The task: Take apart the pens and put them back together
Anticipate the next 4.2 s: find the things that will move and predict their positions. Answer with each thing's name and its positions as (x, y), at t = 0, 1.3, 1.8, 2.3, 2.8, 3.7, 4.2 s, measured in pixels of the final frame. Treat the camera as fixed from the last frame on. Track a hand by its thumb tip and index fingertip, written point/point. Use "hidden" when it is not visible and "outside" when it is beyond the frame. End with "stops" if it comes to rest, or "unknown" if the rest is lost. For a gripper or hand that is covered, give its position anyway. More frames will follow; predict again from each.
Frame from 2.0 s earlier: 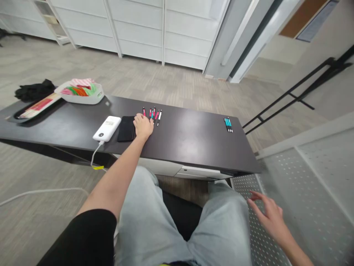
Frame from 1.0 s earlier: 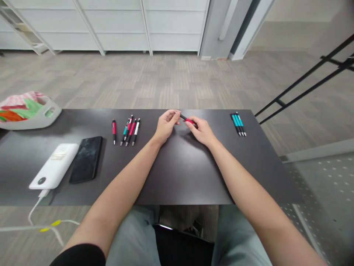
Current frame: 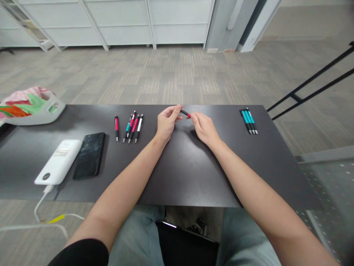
pink pen barrel: (190, 116) (199, 115) (192, 121) (187, 114) (184, 113) (184, 117) (186, 113)
black pen grip section: (184, 112) (192, 108) (186, 110) (183, 109) (178, 107) (181, 109) (180, 104)
left hand: (185, 101)/(181, 107) (175, 121)/(176, 120) (192, 107)/(192, 107) (188, 101)/(188, 109) (179, 102)/(183, 107) (181, 97)/(184, 110) (186, 101)/(186, 101)
right hand: (189, 114)/(186, 120) (190, 113)/(192, 116) (185, 110)/(187, 124) (181, 112)/(186, 127) (180, 114)/(180, 117) (177, 111)/(184, 126) (183, 110)/(185, 119)

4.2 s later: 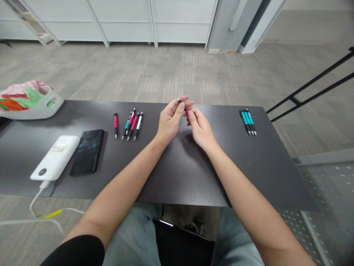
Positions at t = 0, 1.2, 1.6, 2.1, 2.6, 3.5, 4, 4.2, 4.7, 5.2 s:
pink pen barrel: (186, 112) (185, 112) (185, 113) (192, 116) (198, 115) (203, 114) (200, 114) (200, 115) (195, 117) (201, 113)
black pen grip section: (181, 103) (183, 107) (180, 107) (176, 105) (168, 104) (179, 110) (180, 118) stops
white pen ink refill: hidden hidden hidden (184, 110) (188, 107) (193, 104) (191, 105) (190, 106) (185, 111) (191, 105)
left hand: (187, 100)/(187, 100) (187, 100)/(178, 107) (186, 101)/(177, 107) (180, 95)/(174, 103) (170, 93)/(165, 98) (181, 118)/(178, 105) (180, 124)/(181, 113) (180, 124)/(181, 113) (183, 108)/(181, 109) (179, 109)/(180, 110)
right hand: (184, 108)/(186, 118) (181, 109)/(183, 117) (180, 111)/(184, 119) (181, 111)/(184, 117) (187, 109)/(191, 116) (193, 106)/(195, 114) (192, 110)/(193, 116) (191, 110)/(192, 116) (183, 113)/(186, 119) (190, 108)/(193, 116)

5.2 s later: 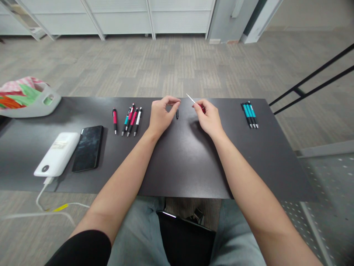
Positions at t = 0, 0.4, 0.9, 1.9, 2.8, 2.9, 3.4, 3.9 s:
white pen ink refill: (191, 99) (192, 99) (190, 101) (187, 103) (190, 114) (190, 114) (188, 112) (184, 111)
left hand: (179, 103)/(180, 104) (182, 111)/(183, 108) (183, 117)/(186, 113) (185, 107)/(185, 103) (187, 121)/(191, 123) (185, 121)/(191, 123) (186, 122)/(189, 123) (184, 119)/(185, 120)
right hand: (190, 102)/(193, 110) (192, 103)/(194, 110) (190, 104)/(192, 111) (186, 105)/(189, 112) (197, 109)/(197, 103) (198, 108)/(195, 104) (194, 107)/(189, 106) (199, 101)/(196, 103)

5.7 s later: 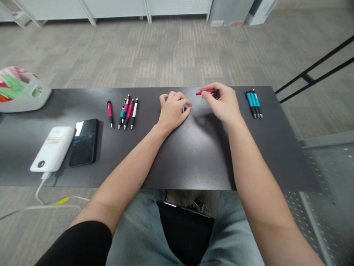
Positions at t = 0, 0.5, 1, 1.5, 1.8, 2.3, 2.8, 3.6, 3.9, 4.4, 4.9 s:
pink pen barrel: (207, 92) (201, 101) (193, 104) (196, 105) (196, 105) (196, 105) (195, 103) (202, 95) (205, 87) (194, 98) (190, 101)
small white pen click piece: hidden hidden (189, 103) (189, 103) (189, 103) (189, 103) (189, 103) hidden hidden (179, 92) hidden
left hand: (189, 107)/(191, 109) (188, 102)/(190, 103) (167, 90)/(169, 93) (165, 91)/(168, 94) (168, 94)/(170, 96) (174, 96)/(175, 98) (184, 104)/(188, 101) (193, 112)/(197, 116) (180, 99)/(186, 97) (176, 86)/(178, 92) (181, 92)/(183, 94)
right hand: (199, 93)/(198, 93) (195, 105)/(192, 103) (191, 110)/(189, 104) (201, 100)/(195, 100) (198, 102)/(194, 100) (191, 106)/(187, 102) (197, 107)/(192, 99) (204, 101)/(202, 98) (199, 91)/(200, 88) (195, 102)/(189, 100) (190, 104)/(187, 104)

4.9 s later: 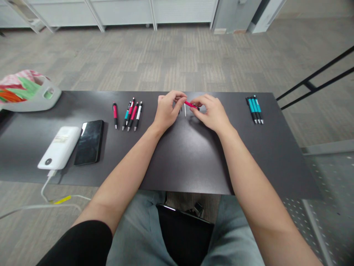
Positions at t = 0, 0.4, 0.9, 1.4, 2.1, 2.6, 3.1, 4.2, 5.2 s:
pink pen barrel: (192, 106) (198, 95) (208, 89) (206, 94) (203, 99) (191, 103) (189, 102) (189, 103) (193, 110)
white pen ink refill: (185, 109) (185, 106) (199, 123) (182, 93) (183, 94) (179, 95) (177, 92) (178, 92) (183, 92)
left hand: (184, 96)/(186, 98) (187, 113)/(184, 106) (191, 120)/(189, 121) (174, 87)/(171, 92) (176, 85)/(171, 92) (189, 91)/(181, 98) (185, 90)/(183, 93) (184, 92)/(183, 91) (190, 98)/(187, 98)
right hand: (192, 109)/(189, 108) (193, 99)/(195, 98) (203, 88)/(204, 88) (203, 96)/(203, 94) (199, 101)/(198, 100) (189, 105)/(188, 106) (185, 106)/(185, 106) (186, 106)/(187, 107) (189, 113)/(190, 115)

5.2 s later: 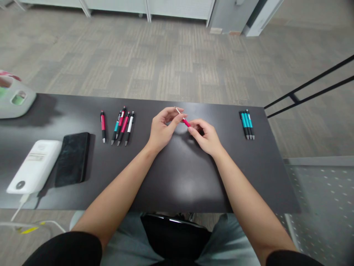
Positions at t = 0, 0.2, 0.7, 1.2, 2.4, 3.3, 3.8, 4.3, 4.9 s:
left hand: (186, 115)/(182, 111) (188, 115)/(185, 108) (182, 107)/(180, 112) (183, 110)/(180, 108) (186, 111)/(179, 107) (184, 111)/(181, 105) (180, 109)/(175, 106) (183, 105)/(176, 107) (191, 117)/(186, 116)
right hand: (184, 128)/(185, 127) (185, 124)/(185, 124) (183, 124)/(181, 125) (182, 123)/(182, 124) (183, 121)/(184, 121) (184, 122)/(184, 120) (184, 124)/(184, 121) (181, 124)/(184, 121) (183, 122)/(187, 119)

